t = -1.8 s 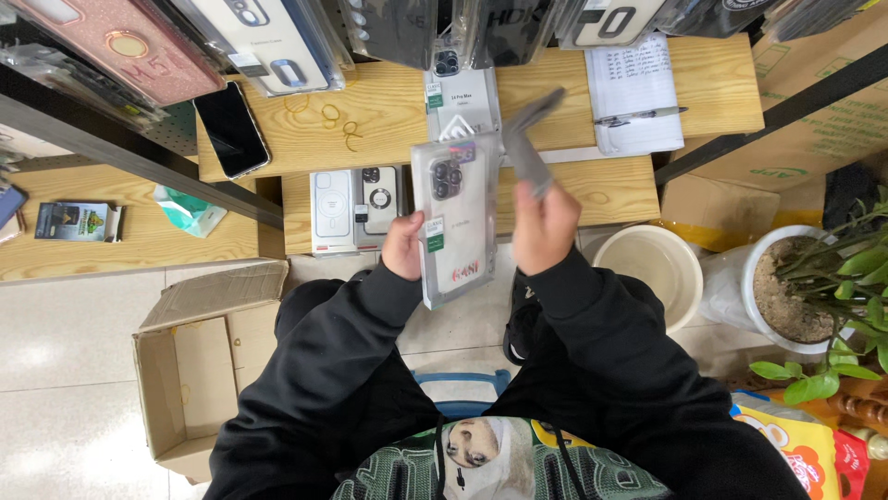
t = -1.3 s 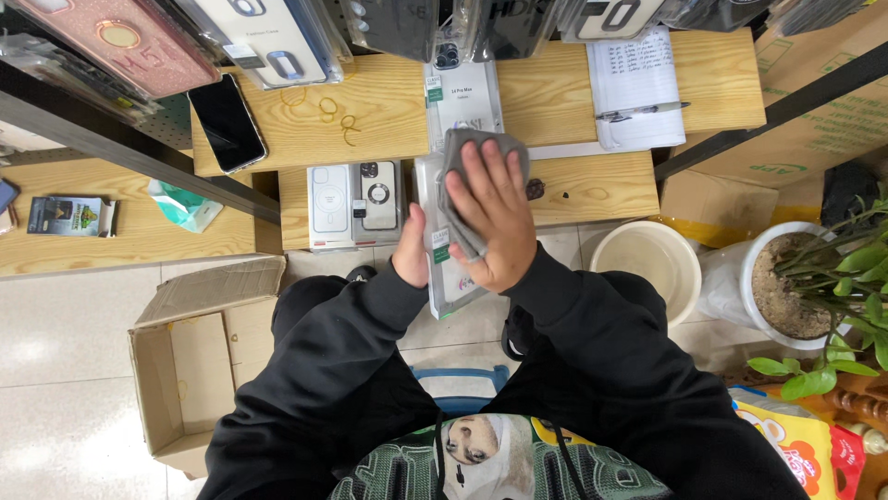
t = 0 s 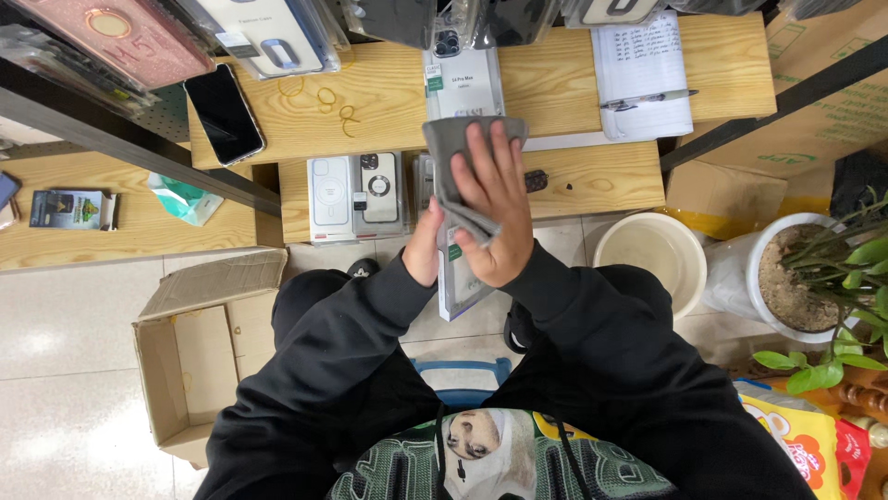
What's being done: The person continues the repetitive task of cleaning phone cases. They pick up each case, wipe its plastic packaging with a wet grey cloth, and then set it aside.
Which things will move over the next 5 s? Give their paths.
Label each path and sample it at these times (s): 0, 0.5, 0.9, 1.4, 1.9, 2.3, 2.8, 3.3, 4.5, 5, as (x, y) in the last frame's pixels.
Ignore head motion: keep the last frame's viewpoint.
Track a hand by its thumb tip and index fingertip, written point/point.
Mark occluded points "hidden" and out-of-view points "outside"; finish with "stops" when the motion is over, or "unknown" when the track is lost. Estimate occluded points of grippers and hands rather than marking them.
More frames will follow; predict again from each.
clear phone case package with green label: (458, 236) (444, 209) (383, 172) (469, 241) (440, 209) (385, 171) (382, 174) (447, 218) (455, 229) (396, 185)
grey cloth: (469, 167) (433, 217) (416, 261) (472, 162) (435, 226) (414, 264) (477, 223) (457, 201) (478, 186) (428, 259)
left hand: (429, 199)/(472, 182) (392, 168)/(460, 164) (317, 155)/(388, 120) (447, 186)/(480, 180) (401, 159)/(452, 178) (320, 153)/(393, 125) (350, 168)/(335, 96) (437, 198)/(424, 143) (462, 199)/(429, 153) (370, 159)/(365, 140)
right hand: (457, 242)/(453, 161) (431, 301)/(402, 237) (440, 326)/(393, 281) (478, 238)/(453, 156) (428, 299)/(402, 243) (421, 336)/(382, 292) (526, 210)/(497, 205) (459, 265)/(441, 198) (499, 238)/(465, 177) (429, 317)/(405, 266)

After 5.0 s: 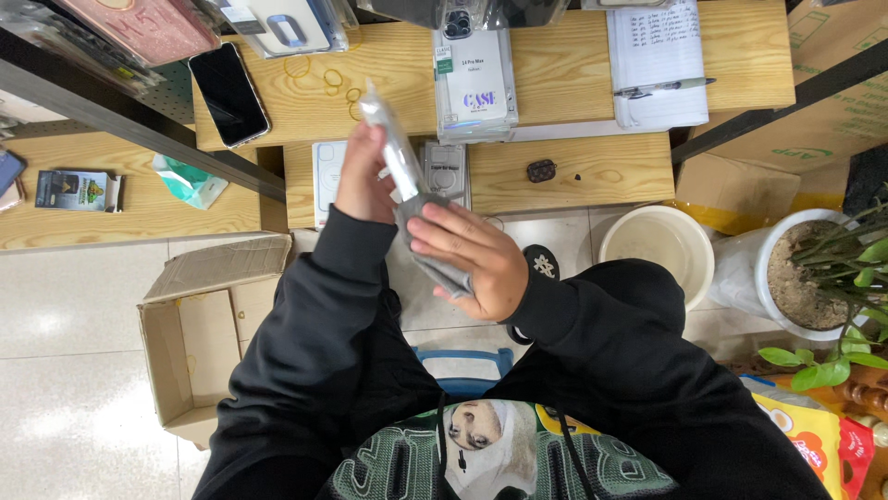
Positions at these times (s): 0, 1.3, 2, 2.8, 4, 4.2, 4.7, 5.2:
clear phone case package with green label: (402, 169) (415, 173) (408, 178) (395, 162) (370, 142) (358, 136) (349, 148) (383, 170)
grey cloth: (434, 243) (440, 232) (530, 168) (467, 271) (481, 238) (490, 225) (484, 214) (456, 208)
left hand: (377, 141)/(372, 123) (348, 148)/(418, 117) (329, 137)/(367, 133) (344, 133)/(381, 126) (301, 134)/(327, 109) (270, 148)/(308, 99) (281, 159)/(332, 106) (325, 162)/(373, 133)
right hand: (434, 301)/(410, 250) (418, 316)/(384, 266) (568, 172)/(546, 150) (502, 328)/(447, 273) (498, 242)/(459, 205) (521, 223)/(477, 186) (525, 229)/(528, 205) (440, 262)/(433, 205)

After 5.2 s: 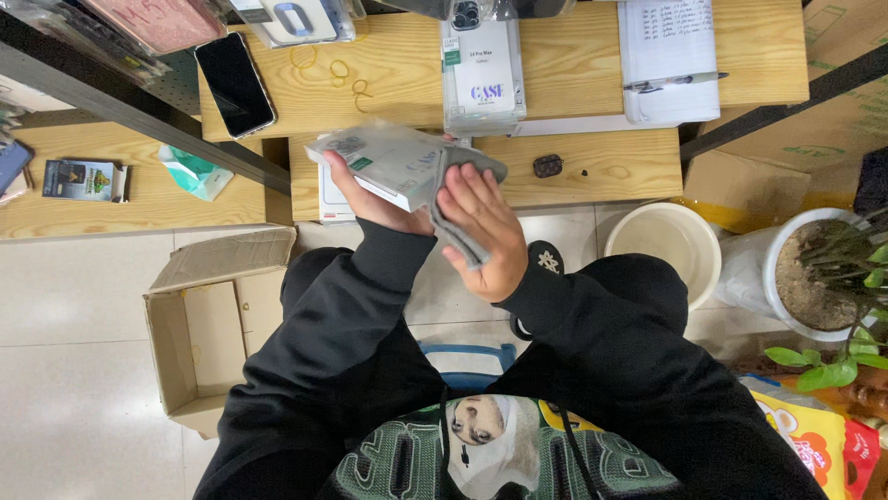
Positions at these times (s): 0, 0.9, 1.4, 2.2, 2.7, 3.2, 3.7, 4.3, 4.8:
clear phone case package with green label: (388, 162) (372, 165) (404, 171) (418, 180) (462, 229) (461, 238) (408, 179) (475, 240) (419, 197)
grey cloth: (462, 201) (486, 228) (516, 180) (487, 202) (495, 166) (478, 193) (443, 269) (514, 175) (455, 215)
left hand: (331, 153)/(379, 125) (378, 204)/(378, 130) (396, 233)/(409, 133) (390, 165)/(374, 90) (422, 200)/(458, 126) (423, 185)/(446, 130) (328, 132)/(391, 88) (429, 217)/(469, 135) (338, 150)/(390, 94)
right hand: (446, 256)/(439, 198) (518, 224)/(508, 205) (523, 153)/(492, 137) (514, 180)/(486, 171) (471, 248)/(475, 159) (449, 287)/(430, 211) (440, 348)/(407, 310) (520, 244)/(510, 164) (451, 282)/(435, 219)

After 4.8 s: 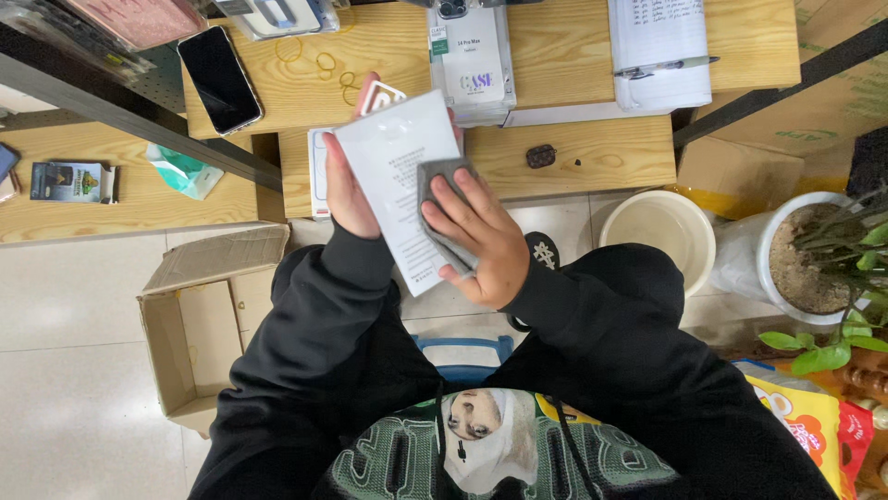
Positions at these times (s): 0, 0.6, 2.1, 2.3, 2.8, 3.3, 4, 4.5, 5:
clear phone case package with green label: (409, 190) (387, 167) (337, 150) (410, 167) (463, 199) (472, 208) (409, 171) (412, 171) (454, 194)
grey cloth: (447, 208) (496, 197) (466, 239) (510, 186) (510, 202) (511, 186) (480, 207) (476, 210) (531, 183)
left hand: (325, 145)/(377, 86) (309, 126)/(365, 82) (267, 136)/(293, 81) (426, 210)/(365, 96) (497, 247)/(442, 143) (506, 247)/(467, 161) (464, 194)/(395, 131) (461, 188)/(386, 126) (478, 255)/(449, 141)
right hand: (444, 276)/(426, 213) (538, 181)/(542, 207) (505, 226)/(497, 239) (557, 179)/(513, 168) (519, 250)/(502, 180) (540, 218)/(502, 153) (472, 230)/(468, 183) (473, 237)/(462, 191) (578, 197)/(514, 149)

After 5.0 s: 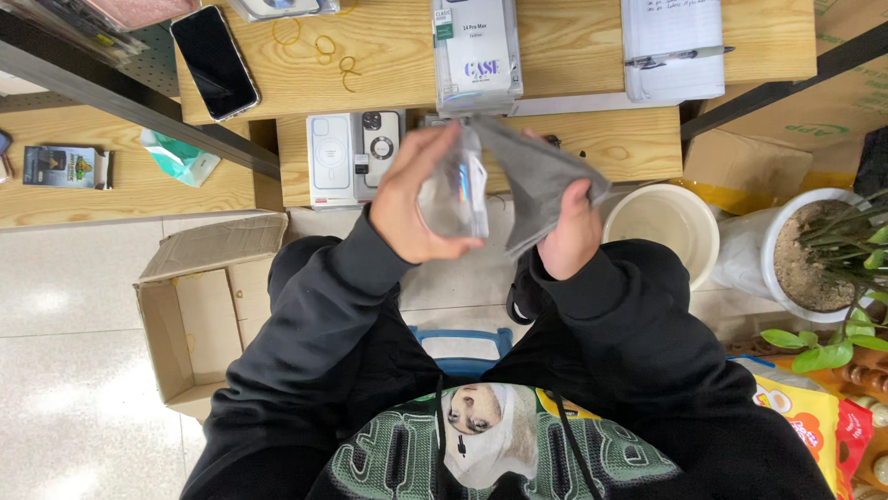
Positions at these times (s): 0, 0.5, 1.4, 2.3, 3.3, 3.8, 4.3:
clear phone case package with green label: (458, 187) (460, 217) (451, 189) (411, 196) (452, 209) (421, 187) (350, 142)
grey cloth: (538, 178) (522, 193) (534, 177) (480, 179) (537, 171) (438, 228) (508, 199)
left hand: (481, 251)/(453, 132) (475, 278)/(477, 172) (492, 243)/(461, 146) (496, 210)/(442, 130) (423, 178)/(438, 118) (344, 132)/(413, 96) (245, 121)/(286, 92)
right hand: (588, 194)/(521, 142) (551, 211)/(500, 154) (575, 178)/(518, 141) (473, 226)/(467, 158) (563, 213)/(496, 130) (418, 296)/(392, 246) (553, 222)/(497, 164)

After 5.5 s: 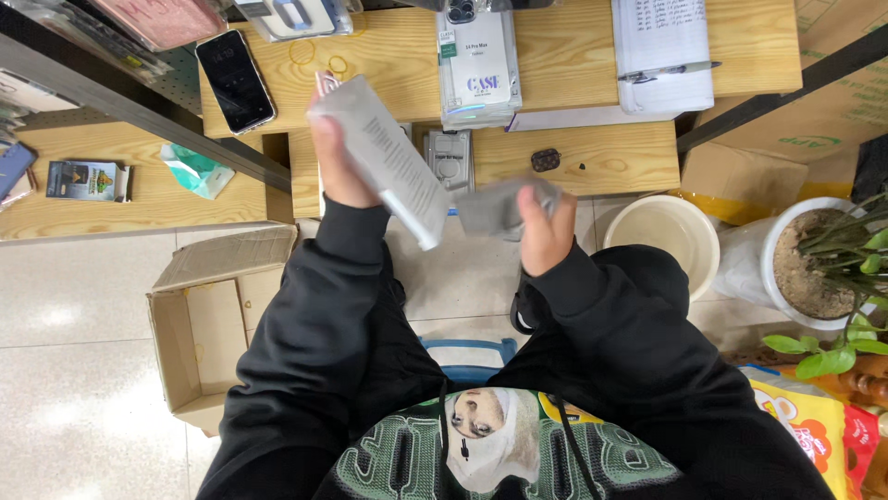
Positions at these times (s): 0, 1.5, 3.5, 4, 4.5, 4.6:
clear phone case package with green label: (386, 162) (477, 53) stops
grey cloth: (499, 208) (520, 144) hidden hidden hidden hidden
left hand: (325, 123)/(330, 84) (468, 126)/(463, 24) unknown
right hand: (522, 195)/(524, 220) (526, 95)/(519, 85) (445, 195)/(459, 193) (430, 205)/(460, 191) (439, 219)/(475, 191) (443, 217)/(477, 194)

